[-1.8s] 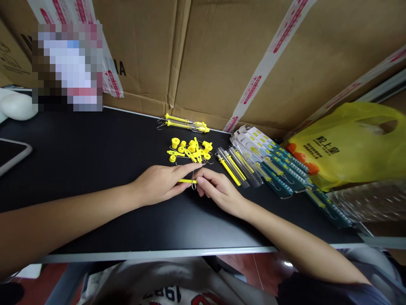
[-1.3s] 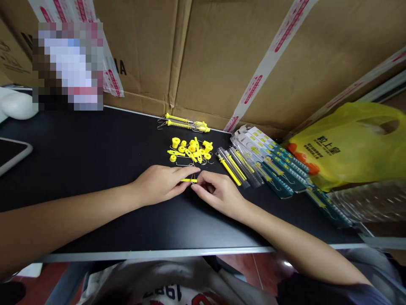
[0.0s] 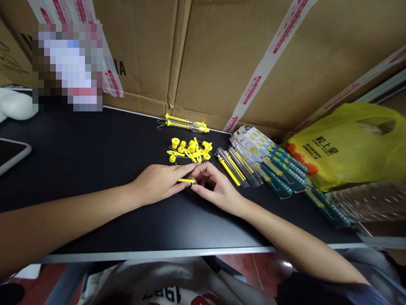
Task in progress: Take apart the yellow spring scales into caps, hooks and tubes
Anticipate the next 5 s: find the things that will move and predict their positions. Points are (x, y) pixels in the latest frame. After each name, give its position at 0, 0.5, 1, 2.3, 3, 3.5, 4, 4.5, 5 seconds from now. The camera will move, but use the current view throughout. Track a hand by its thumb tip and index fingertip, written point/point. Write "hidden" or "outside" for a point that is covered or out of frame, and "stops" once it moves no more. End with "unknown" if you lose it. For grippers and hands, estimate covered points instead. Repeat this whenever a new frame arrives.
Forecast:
yellow inner rod with spring: (183, 180) (183, 178) (190, 180) (188, 182) (190, 180) (189, 178) (190, 179) (190, 180) (180, 163)
metal hook: (193, 180) (194, 174) (199, 175) (198, 177) (197, 173) (195, 172) (194, 172) (196, 174) (201, 166)
left hand: (187, 183)/(196, 166) (187, 181)/(195, 163) (185, 182)/(199, 168) (189, 183)/(197, 168) (186, 180)/(179, 182) (185, 180)/(177, 183) (185, 181)/(177, 183) (184, 182)/(178, 185) (178, 166)/(168, 168)
right hand: (194, 186)/(194, 178) (193, 183)/(198, 180) (191, 189)/(199, 192) (191, 192)/(199, 201) (191, 187)/(198, 197) (191, 184)/(197, 195) (192, 185)/(200, 198) (192, 188)/(197, 200) (197, 176)/(202, 185)

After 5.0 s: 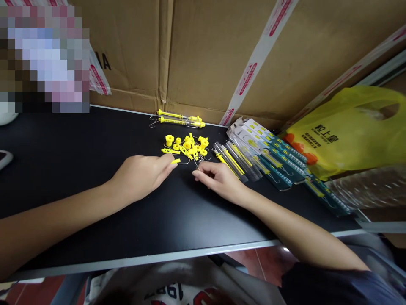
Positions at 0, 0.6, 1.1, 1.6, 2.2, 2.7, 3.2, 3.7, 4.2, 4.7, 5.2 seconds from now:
yellow inner rod with spring: (174, 162) (176, 172) (180, 175) (179, 177) (187, 161) (179, 172) (183, 178) (179, 170) (176, 162) (177, 170) (189, 178)
yellow ring cap: hidden hidden hidden hidden (178, 161) (182, 171) (187, 177) (196, 167) (183, 164) (176, 158) (176, 158)
left hand: (172, 166)/(163, 168) (174, 178)/(172, 176) (174, 178)/(176, 177) (179, 180)/(183, 174) (171, 168)/(174, 159) (176, 176)/(178, 171) (178, 182)/(179, 180) (176, 173)/(175, 171) (173, 167)/(173, 164) (174, 174)/(175, 171) (178, 180)/(180, 175)
right hand: (193, 174)/(200, 184) (186, 167)/(193, 172) (194, 157)/(192, 165) (190, 175)/(194, 181) (205, 154)/(206, 166) (197, 166)/(199, 176) (187, 188)/(191, 178) (194, 175)/(196, 167) (185, 168)/(184, 162) (190, 176)/(185, 164) (195, 182)/(199, 183)

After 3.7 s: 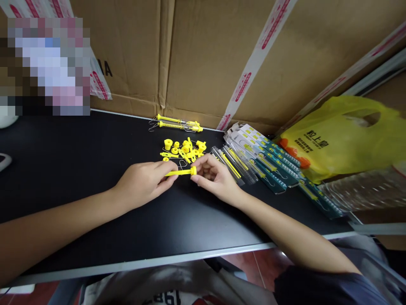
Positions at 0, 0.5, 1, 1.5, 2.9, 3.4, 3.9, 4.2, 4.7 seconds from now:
yellow inner rod with spring: (178, 173) (171, 167) (168, 176) (188, 183) (218, 165) (221, 168) (226, 162) stops
yellow ring cap: (193, 170) (181, 167) (174, 161) stops
left hand: (175, 176)/(174, 174) (172, 170)/(172, 167) (172, 176)/(173, 174) (177, 183)/(178, 178) (173, 177)/(180, 172) (173, 178)/(179, 173) (173, 177)/(180, 174) (175, 162)/(179, 157) (179, 123)/(177, 119)
right hand: (192, 178)/(194, 170) (183, 171)/(182, 166) (188, 179)/(183, 167) (193, 185)/(197, 186) (227, 170)/(231, 172) (221, 173)/(232, 176) (209, 170)/(221, 177) (203, 175)/(214, 182) (203, 173)/(211, 180)

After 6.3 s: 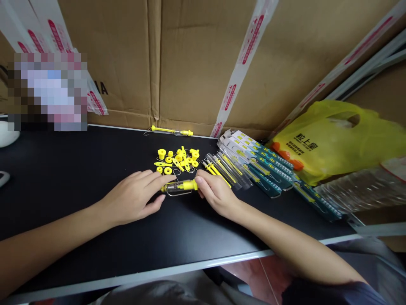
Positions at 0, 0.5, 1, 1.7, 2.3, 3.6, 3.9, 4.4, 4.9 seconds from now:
yellow spring scale: (165, 186) (162, 183) (158, 183) (157, 191) (157, 192) (150, 188) stops
left hand: (163, 194)/(172, 179) (163, 191)/(174, 177) (160, 186)/(169, 179) (158, 191)/(162, 189) (168, 204)/(167, 185) (165, 198)/(163, 183) stops
right hand: (195, 178)/(201, 192) (192, 181)/(196, 190) (188, 186)/(195, 197) (188, 194)/(194, 202) (188, 199)/(195, 202) (185, 193)/(188, 197) (186, 197)/(187, 194) (186, 192)/(188, 195) (184, 196)/(188, 193)

